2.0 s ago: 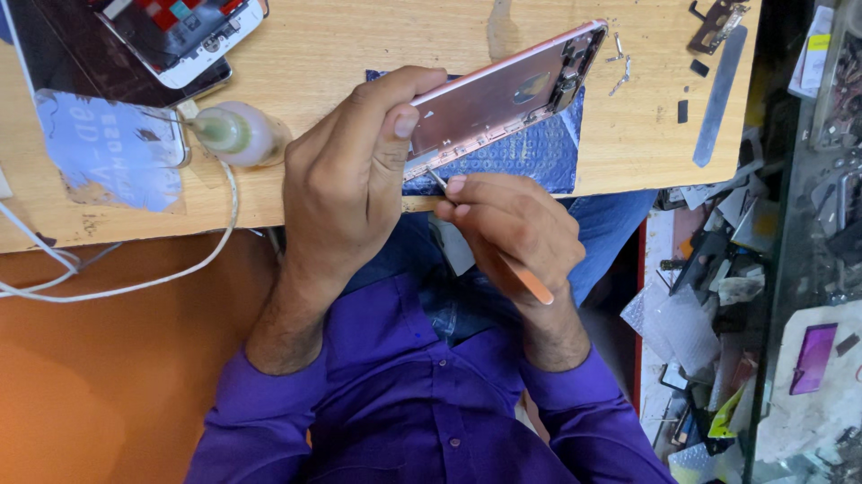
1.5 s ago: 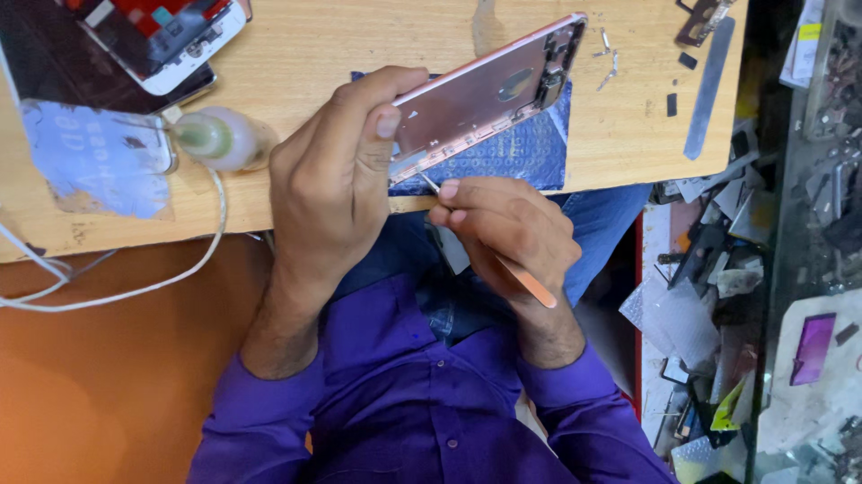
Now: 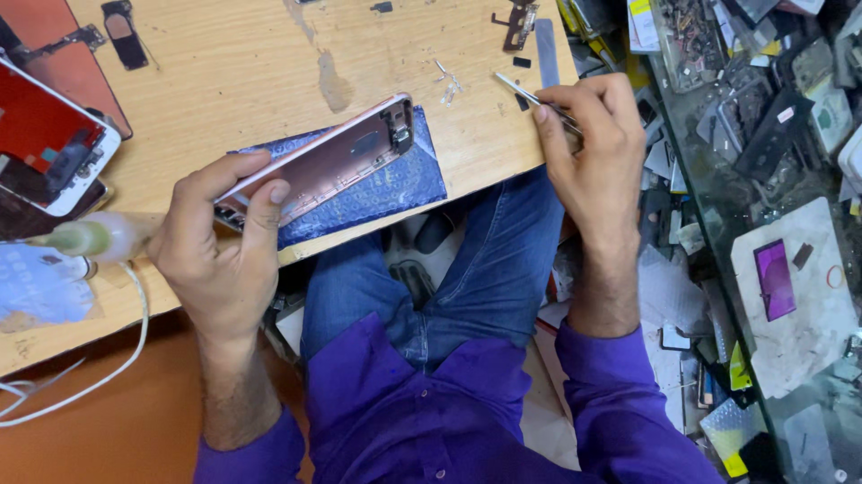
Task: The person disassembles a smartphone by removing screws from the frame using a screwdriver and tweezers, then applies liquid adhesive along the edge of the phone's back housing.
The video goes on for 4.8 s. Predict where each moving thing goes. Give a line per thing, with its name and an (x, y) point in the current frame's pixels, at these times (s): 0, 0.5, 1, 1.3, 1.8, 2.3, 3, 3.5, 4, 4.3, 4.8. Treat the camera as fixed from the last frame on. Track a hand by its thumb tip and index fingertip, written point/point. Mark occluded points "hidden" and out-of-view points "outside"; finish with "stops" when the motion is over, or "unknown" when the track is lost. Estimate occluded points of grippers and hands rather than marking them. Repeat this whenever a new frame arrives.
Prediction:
rose gold phone back housing: (321, 169) (326, 164) (321, 161) (324, 157) (318, 157) (315, 160) (304, 162) (308, 161) (312, 159) (318, 161) (321, 163)
metal tweezers: (547, 109) (532, 97) stops
silver precision screwdriver: hidden hidden hidden (453, 131) (396, 140) (376, 143) (344, 127) (340, 140) (358, 151) (385, 157) (419, 149)
left hand: (280, 177)/(250, 166) (281, 173)/(258, 168) (279, 175)/(255, 168) (286, 176)/(259, 163) (289, 178)/(259, 168) (287, 179)/(258, 167) (281, 175)/(254, 163) (284, 176)/(260, 162) (284, 187)/(289, 169) (305, 196)/(296, 182) (329, 197)/(302, 189)

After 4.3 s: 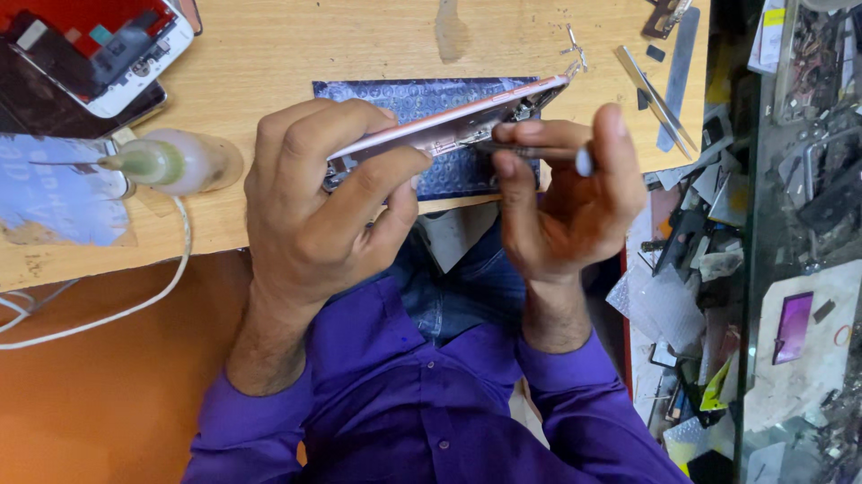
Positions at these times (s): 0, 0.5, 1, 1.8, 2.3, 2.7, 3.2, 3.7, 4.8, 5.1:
silver precision screwdriver: (536, 152) (563, 146) (565, 127) (519, 123) (538, 110) (531, 130) (575, 166) (547, 156) (581, 127) (543, 124)
left hand: (407, 165)/(417, 153) (436, 174)/(417, 162) (433, 173)/(419, 165) (430, 173)/(416, 166) (434, 177)/(419, 169) (430, 175)/(416, 170) (430, 175)/(417, 170) (428, 175)/(420, 162) (430, 168)/(422, 170) (431, 168)/(420, 171)
right hand: (513, 154)/(654, 113) (550, 150)/(721, 105) (534, 133)/(657, 110) (488, 136)/(522, 87) (527, 134)/(566, 89) (537, 134)/(555, 107) (557, 160)/(685, 155) (543, 161)/(665, 136) (558, 126)/(678, 94) (535, 125)/(587, 99)

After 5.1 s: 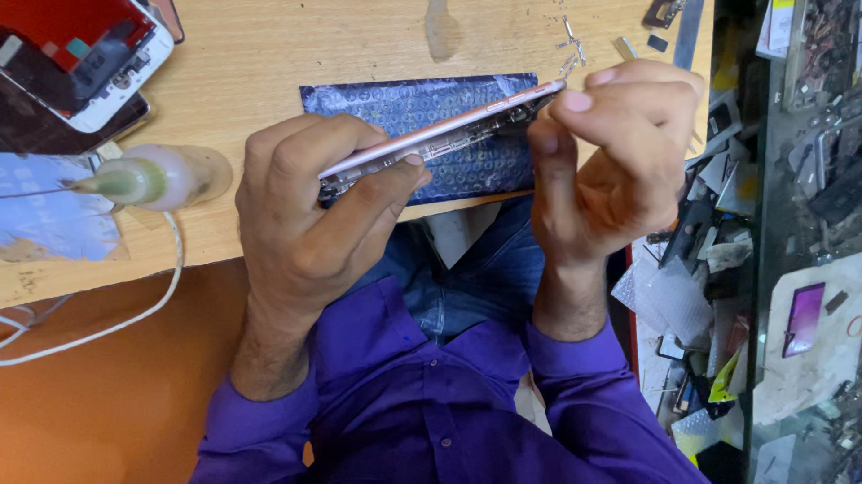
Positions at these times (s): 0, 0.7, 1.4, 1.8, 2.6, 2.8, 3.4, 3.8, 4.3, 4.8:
rose gold phone back housing: (439, 137) (445, 136) (437, 135) (435, 131) (435, 132) (433, 135) (444, 138) (444, 137) (457, 172) (468, 171)
silver precision screwdriver: (539, 121) hidden hidden hidden (546, 137) (553, 147) (550, 144) (602, 127) (610, 144) (611, 140)
left hand: (425, 169)/(413, 174) (415, 180)/(404, 178) (417, 173)/(406, 174) (415, 170)/(407, 174) (419, 173)/(410, 174) (419, 175)/(409, 173) (422, 182)/(413, 168) (424, 186)/(415, 177) (352, 66)/(337, 55) outside
right hand: (531, 121)/(583, 94) (524, 113)/(545, 75) (530, 112)/(544, 74) (515, 107)/(535, 62) (541, 150)/(603, 121) (534, 158)/(658, 129) (542, 152)/(686, 94) (541, 110)/(609, 39) (534, 144)/(578, 110) (535, 141)/(591, 102)

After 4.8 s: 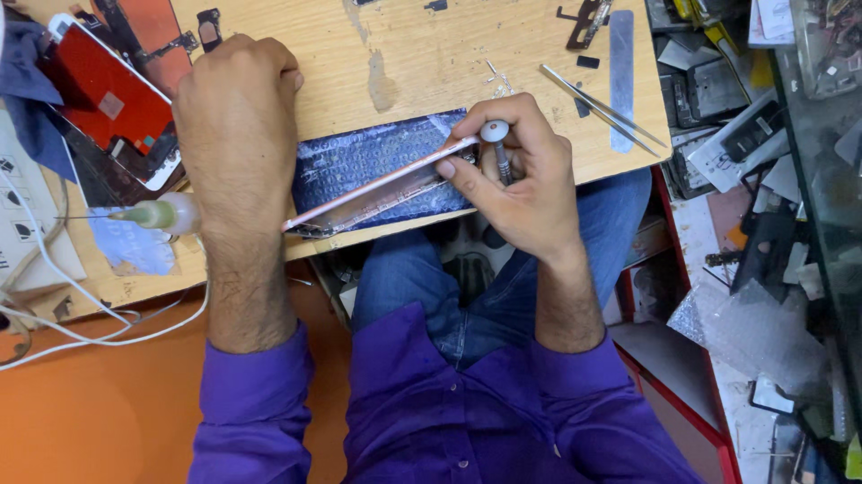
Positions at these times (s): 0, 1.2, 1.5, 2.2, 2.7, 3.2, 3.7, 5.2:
rose gold phone back housing: (388, 190) (384, 177) (376, 152) (370, 167) (396, 166) (403, 164) (402, 164) (385, 155)
silver precision screwdriver: (500, 153) (493, 148) (552, 144) (486, 172) (567, 148) (642, 220) (425, 175) (365, 173)
left hand: (290, 75)/(282, 72) (357, 192)/(350, 138) (347, 167)/(337, 145) (338, 222)/(267, 175) (344, 209)/(305, 169) (349, 204)/(316, 169) (351, 205)/(315, 178) (345, 199)/(303, 173)
right hand: (444, 163)/(467, 129) (438, 153)/(462, 122) (486, 129)/(516, 87) (437, 148)/(417, 138) (532, 164)/(531, 128) (635, 208)/(654, 194) (419, 186)/(458, 166) (370, 177)/(368, 167)

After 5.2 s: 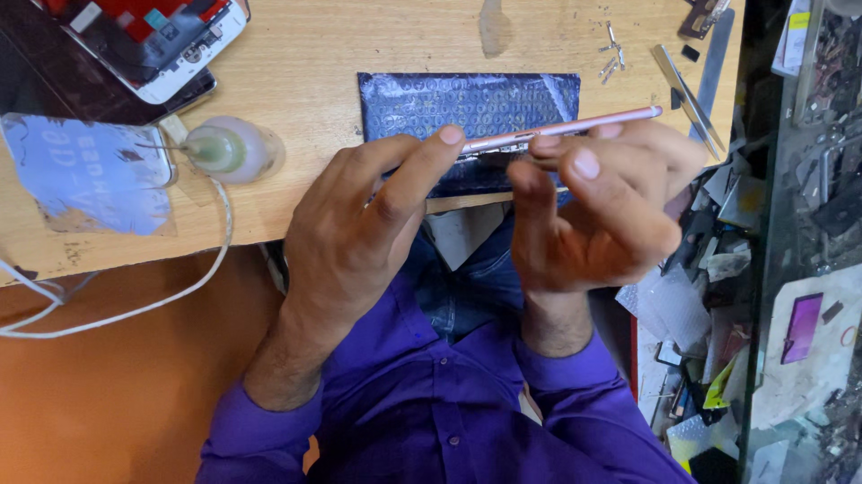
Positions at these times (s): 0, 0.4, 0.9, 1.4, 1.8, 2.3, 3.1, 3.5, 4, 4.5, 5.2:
rose gold phone back housing: (541, 134) (514, 136) (490, 142) (492, 133) (524, 123) (528, 133) (521, 144) (524, 143) (526, 136) (527, 137) (488, 129)
silver precision screwdriver: (539, 161) (517, 143) (495, 148) (496, 147) (505, 155) (524, 172) (557, 180) (519, 178) (509, 167) (485, 165) (442, 161)
left hand: (422, 169)/(439, 139) (413, 169)/(433, 135) (398, 183)/(431, 139) (389, 185)/(428, 131) (383, 183)/(428, 130) (420, 170)/(433, 156) (434, 196)/(422, 185) (405, 183)/(399, 193) (404, 180)/(393, 194) (409, 185)/(402, 184) (399, 170)/(387, 168)
right hand: (517, 162)/(585, 165) (519, 142)/(559, 130) (491, 147)/(522, 130) (510, 141)/(524, 121) (518, 153)/(537, 124) (513, 181)/(597, 160) (531, 180)/(700, 166) (477, 173)/(585, 180) (478, 165)/(582, 166) (452, 157)/(462, 151) (450, 165)/(468, 142)

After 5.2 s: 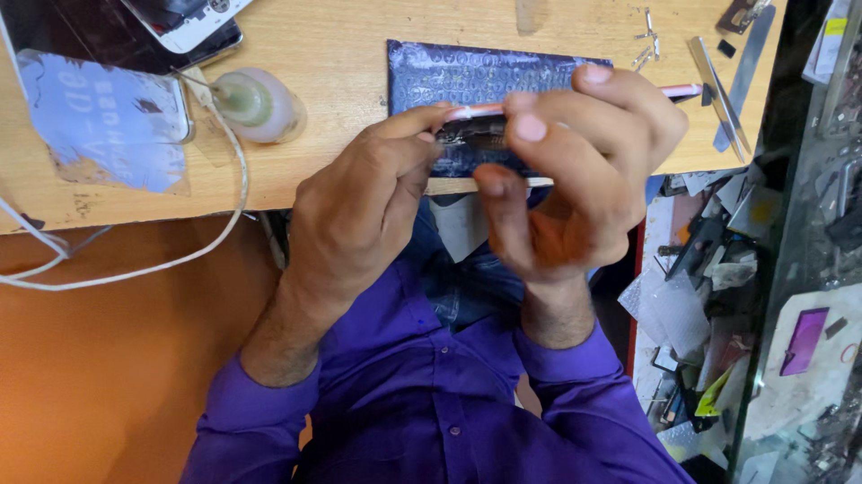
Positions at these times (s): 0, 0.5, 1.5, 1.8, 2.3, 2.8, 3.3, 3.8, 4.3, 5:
rose gold phone back housing: (539, 110) (572, 109) (576, 116) (578, 117) (571, 121) (571, 120) (573, 112) (576, 106) (563, 100) (563, 112)
silver precision screwdriver: (496, 138) (504, 147) (610, 159) (603, 161) (528, 160) (528, 160) (495, 150) (458, 138) hidden hidden
left hand: (435, 148)/(426, 143) (433, 149)/(431, 144) (462, 163)/(454, 146) (454, 162)/(454, 141) (429, 155)/(427, 158) (429, 154)/(427, 157) (422, 153)/(428, 146) (421, 145)/(426, 141) (421, 140)/(425, 137) (416, 146)/(417, 138)
right hand: (502, 144)/(530, 119) (507, 159)/(548, 140) (593, 163)/(769, 149) (585, 159)/(779, 152) (504, 154)/(614, 162) (500, 154)/(611, 159) (463, 137)/(485, 128) (489, 137)/(496, 116) (479, 124)/(493, 106) (461, 136)/(474, 126)

